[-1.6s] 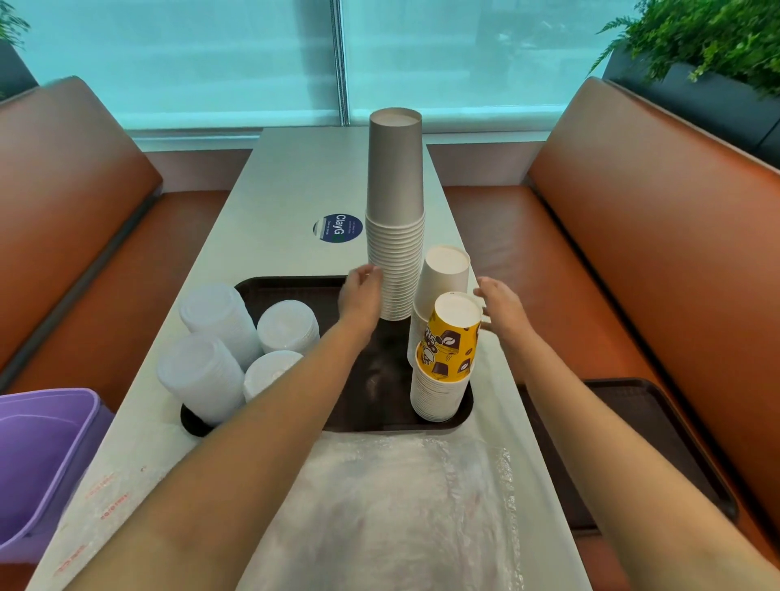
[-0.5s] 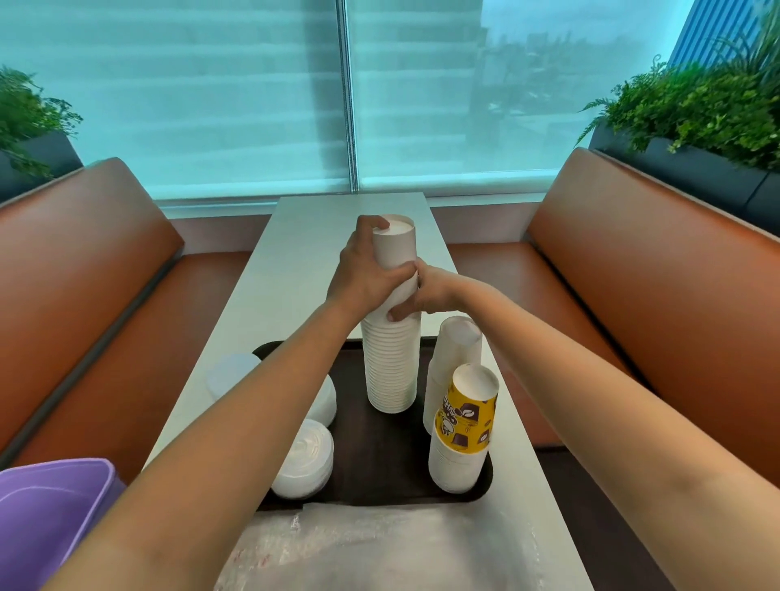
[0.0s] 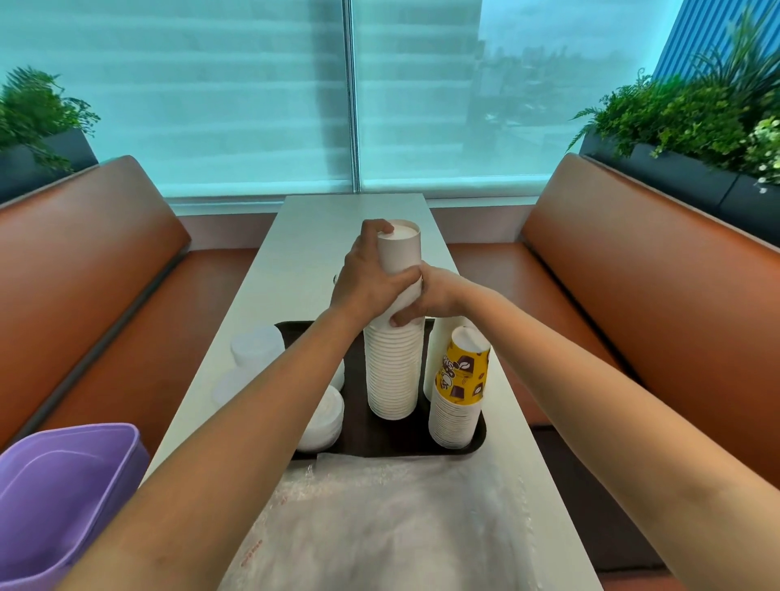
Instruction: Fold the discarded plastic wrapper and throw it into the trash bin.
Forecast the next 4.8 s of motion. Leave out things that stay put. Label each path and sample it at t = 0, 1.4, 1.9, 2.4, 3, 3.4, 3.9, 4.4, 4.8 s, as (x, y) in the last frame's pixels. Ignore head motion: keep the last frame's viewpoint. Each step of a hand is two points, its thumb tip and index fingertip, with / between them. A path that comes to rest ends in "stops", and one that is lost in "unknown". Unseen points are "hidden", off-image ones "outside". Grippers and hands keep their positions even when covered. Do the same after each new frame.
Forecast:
frosted white plastic wrapper: (390, 524) (390, 524) (390, 524) (408, 532) (404, 556) (351, 559) (354, 502) (349, 444) (361, 381)
left hand: (418, 267)/(387, 227) (387, 397)/(377, 371) (387, 575)/(395, 551) outside/(392, 590) outside (271, 575)/(236, 566) (263, 521)/(229, 507) (292, 469)/(300, 456) (298, 457)/(308, 450)
right hand: (391, 326)/(397, 277) (462, 362)/(467, 339) (436, 531)/(444, 501) (467, 533)/(458, 519) (388, 530)/(402, 483) (371, 532)/(389, 495) (359, 497)/(346, 490) (391, 474)/(381, 476) (415, 465)/(404, 458)

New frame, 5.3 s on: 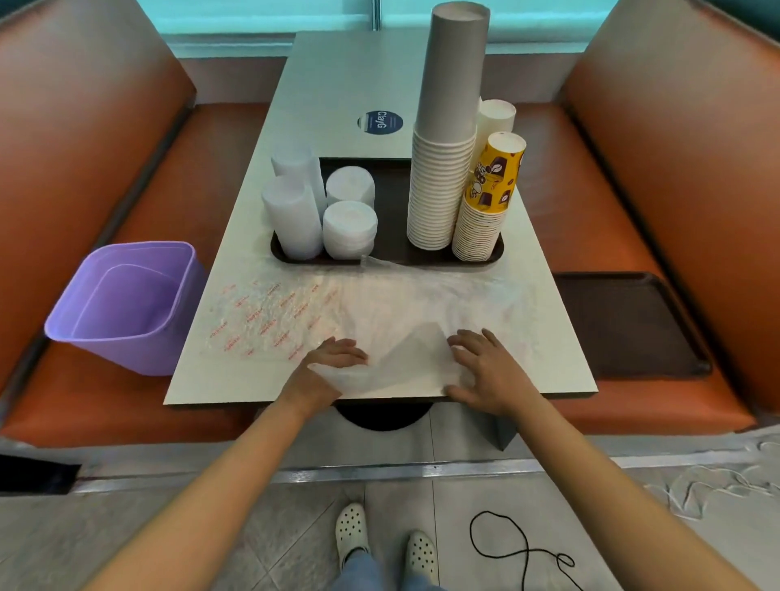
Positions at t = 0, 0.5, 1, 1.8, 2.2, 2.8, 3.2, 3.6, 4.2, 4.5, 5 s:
frosted white plastic wrapper: (400, 347) (404, 329) (405, 316) (401, 323) (407, 327) (414, 308) (424, 292) (422, 227) (369, 238) (307, 222) (280, 228)
clear crinkled plastic wrapper: hidden (486, 315) (486, 315) hidden hidden hidden hidden (444, 234) (450, 229) (413, 202) (401, 319)
left hand: (362, 376)/(370, 356) (362, 327)/(367, 343) (351, 334)/(337, 344) (411, 332)/(419, 302) (394, 340)/(390, 307) (405, 297)/(414, 288) (399, 280)/(409, 287) (389, 214)/(405, 225) (341, 210)/(356, 211) (271, 203)/(285, 200) (254, 212)/(273, 212)
right hand: (445, 386)/(444, 357) (451, 336)/(453, 353) (455, 319)/(470, 296) (409, 341)/(418, 306) (421, 370)/(421, 351) (425, 287)/(427, 277) (438, 295)/(464, 259) (443, 245)/(444, 230) (487, 215)/(474, 223) (445, 188)/(455, 204) (343, 338)/(354, 317)

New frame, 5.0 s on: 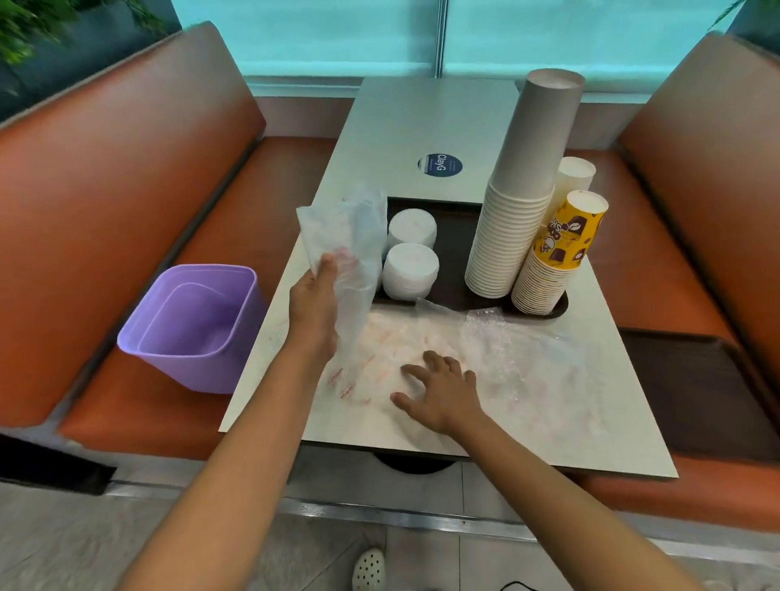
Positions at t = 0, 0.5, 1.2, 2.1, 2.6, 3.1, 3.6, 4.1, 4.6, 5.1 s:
frosted white plastic wrapper: (350, 268) (429, 281) (476, 279) (474, 290) (478, 298) (486, 291) (504, 310) (513, 325) (491, 351) (315, 322)
left hand: (332, 253)/(349, 255) (390, 241)/(411, 246) (431, 265)/(440, 255) (464, 277)/(461, 215) (457, 301)/(457, 276) (465, 303)/(477, 279) (461, 253)/(483, 279) (502, 326)/(523, 273) (471, 376)/(487, 332) (287, 325)/(301, 307)
right hand: (398, 382)/(408, 360) (455, 288)/(447, 276) (517, 280)/(505, 267) (465, 294)/(463, 284) (484, 291)/(484, 285) (513, 297)/(504, 274) (534, 306)/(537, 307) (518, 322)/(511, 312) (501, 357)/(494, 331) (340, 320)/(332, 304)

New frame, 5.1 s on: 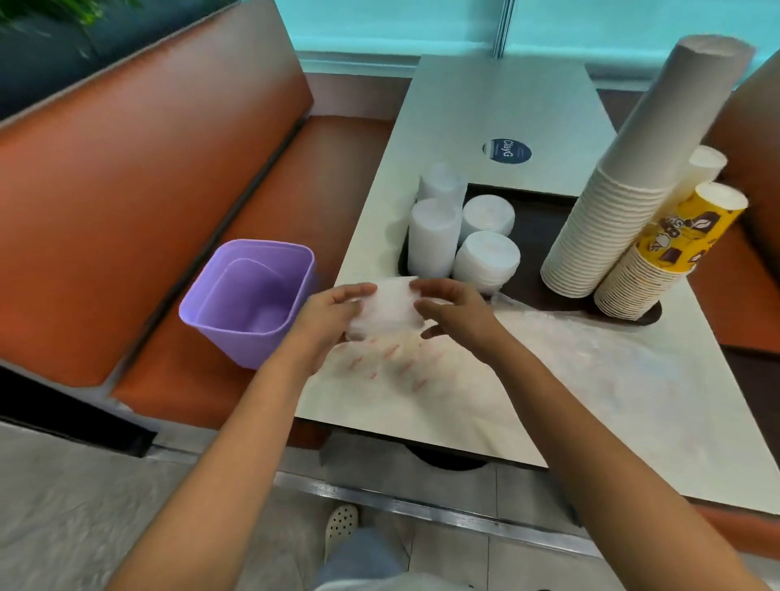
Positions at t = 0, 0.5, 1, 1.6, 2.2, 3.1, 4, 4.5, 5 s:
frosted white plastic wrapper: (388, 306) (262, 278) (254, 314) (257, 316) (264, 320) stops
clear crinkled plastic wrapper: (536, 372) (536, 372) (536, 372) (536, 372) (536, 372) (502, 349) (504, 244) (516, 257) (522, 284)
left hand: (359, 306)/(375, 288) (240, 272)/(244, 271) (259, 302)/(259, 305) (276, 221)/(280, 215) (451, 339)/(450, 319) (489, 298)/(515, 257) (481, 241)/(489, 228) (475, 257)/(488, 237) (475, 260)/(490, 216)
right hand: (416, 305)/(408, 287) (276, 281)/(296, 262) (287, 316)/(298, 305) (283, 259)/(295, 240) (521, 360)/(541, 334) (545, 314)/(565, 247) (529, 250)/(526, 239) (552, 273)/(544, 252) (556, 256)/(573, 212)

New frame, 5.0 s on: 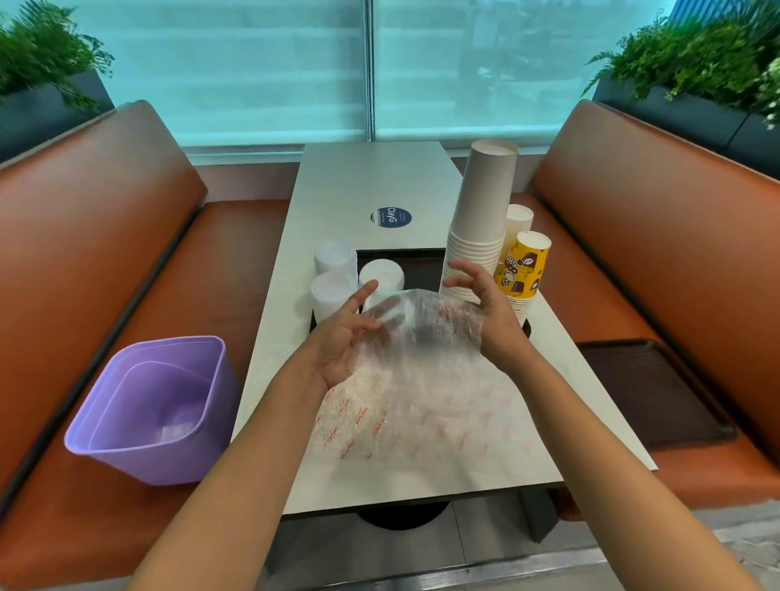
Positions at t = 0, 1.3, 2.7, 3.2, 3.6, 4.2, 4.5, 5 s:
clear crinkled plastic wrapper: (423, 335) (432, 333) (428, 334) (429, 317) (436, 310) (443, 326) (438, 340) (445, 349)
left hand: (376, 326)/(381, 285) (420, 306)/(410, 288) (402, 273)/(397, 261) (382, 298)/(391, 301) (397, 318)/(410, 314) (382, 308)/(394, 309) (411, 322)/(409, 310) (422, 333)/(431, 290)
right hand: (438, 310)/(439, 276) (458, 289)/(479, 254) (427, 307)/(426, 298) (450, 300)/(456, 297) (455, 294)/(460, 287) (460, 321)/(468, 320) (465, 331)/(455, 330) (441, 339)/(433, 309)

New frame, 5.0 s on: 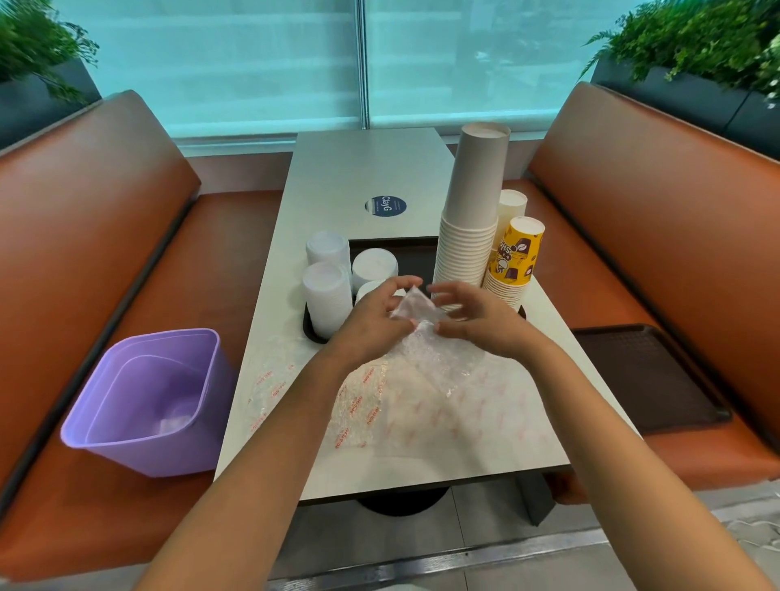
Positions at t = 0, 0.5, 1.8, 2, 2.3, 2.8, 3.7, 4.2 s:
clear crinkled plastic wrapper: (436, 338) (433, 312) (440, 321) (447, 321) (444, 318) (469, 337) (181, 353) (163, 388)
left hand: (413, 321)/(422, 278) (423, 315)/(421, 304) (439, 326)/(436, 283) (437, 325)/(454, 313) (430, 316)/(441, 299) (450, 333)/(458, 309) (152, 371)/(157, 353) (170, 393)/(167, 382)
right hand: (432, 327)/(424, 297) (440, 307)/(437, 295) (438, 314)/(440, 291) (442, 312)/(455, 278) (448, 331)/(445, 317) (465, 351)/(454, 319) (227, 353)/(223, 336) (189, 405)/(212, 384)

